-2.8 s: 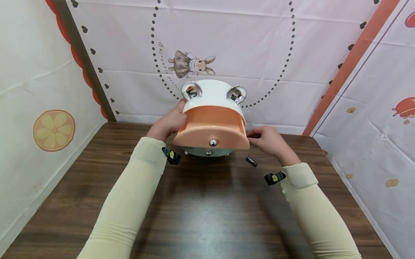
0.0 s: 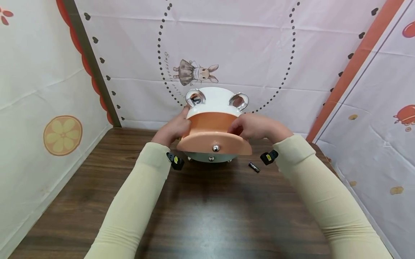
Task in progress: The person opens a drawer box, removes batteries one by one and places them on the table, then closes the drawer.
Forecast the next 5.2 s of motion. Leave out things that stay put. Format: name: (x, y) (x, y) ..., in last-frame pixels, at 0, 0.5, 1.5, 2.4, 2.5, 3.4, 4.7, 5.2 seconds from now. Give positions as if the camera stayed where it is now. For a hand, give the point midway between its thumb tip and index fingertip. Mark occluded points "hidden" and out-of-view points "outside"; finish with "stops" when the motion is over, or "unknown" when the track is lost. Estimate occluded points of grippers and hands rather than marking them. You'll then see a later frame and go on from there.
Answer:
right hand: (232, 139) (237, 139) (242, 137) (236, 139) (233, 139) (233, 138) (228, 140) (230, 135)

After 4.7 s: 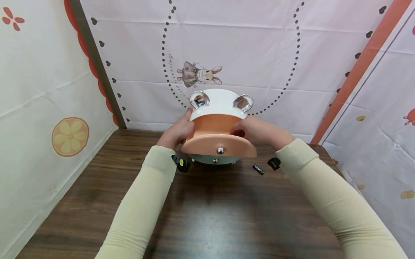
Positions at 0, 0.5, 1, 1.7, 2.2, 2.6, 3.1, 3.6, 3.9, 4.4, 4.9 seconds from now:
green and yellow battery: hidden (238, 133) (247, 127) (258, 133) (264, 143) (265, 148) (266, 156) (264, 162) (264, 165) (264, 168) (265, 170)
right hand: (231, 141) (234, 136) (244, 128) (255, 134) (261, 143) (263, 149) (263, 157) (262, 163) (263, 166) stops

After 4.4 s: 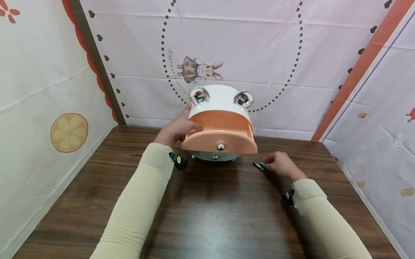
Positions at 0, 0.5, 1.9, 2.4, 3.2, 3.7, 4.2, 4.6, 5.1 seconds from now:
left hand: (194, 114) (195, 113) (194, 114) (195, 113) (194, 106) (193, 105) unknown
right hand: (263, 165) (264, 166) (266, 158) (265, 155) (263, 153) (261, 150) (261, 144) (259, 140) (254, 135)

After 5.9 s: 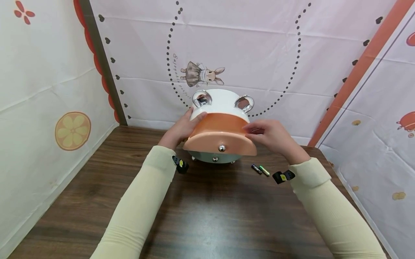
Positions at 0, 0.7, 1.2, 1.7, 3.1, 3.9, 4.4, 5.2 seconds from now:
right hand: (242, 134) (230, 137) (222, 137) (215, 134) (224, 141) (226, 138) (226, 137) (236, 131)

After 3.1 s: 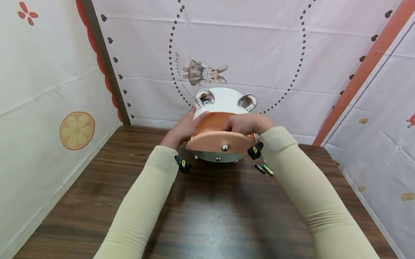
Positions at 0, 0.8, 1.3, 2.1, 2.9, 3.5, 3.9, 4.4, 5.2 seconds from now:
white and blue battery: hidden hidden hidden (241, 129) (256, 130) (267, 130) (269, 135) (272, 139) (276, 147)
right hand: (227, 140) (229, 137) (229, 136) (239, 130) (253, 129) (263, 129) (265, 133) (269, 137) (272, 146)

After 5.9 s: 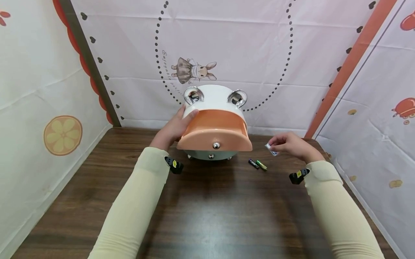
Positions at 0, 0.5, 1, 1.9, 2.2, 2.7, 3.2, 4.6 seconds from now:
white and blue battery: (272, 150) (272, 154) (271, 159) (270, 166) (271, 167) (270, 168) (270, 168) hidden
right hand: (268, 148) (268, 152) (268, 158) (267, 165) (267, 166) (267, 167) (269, 165) (244, 154)

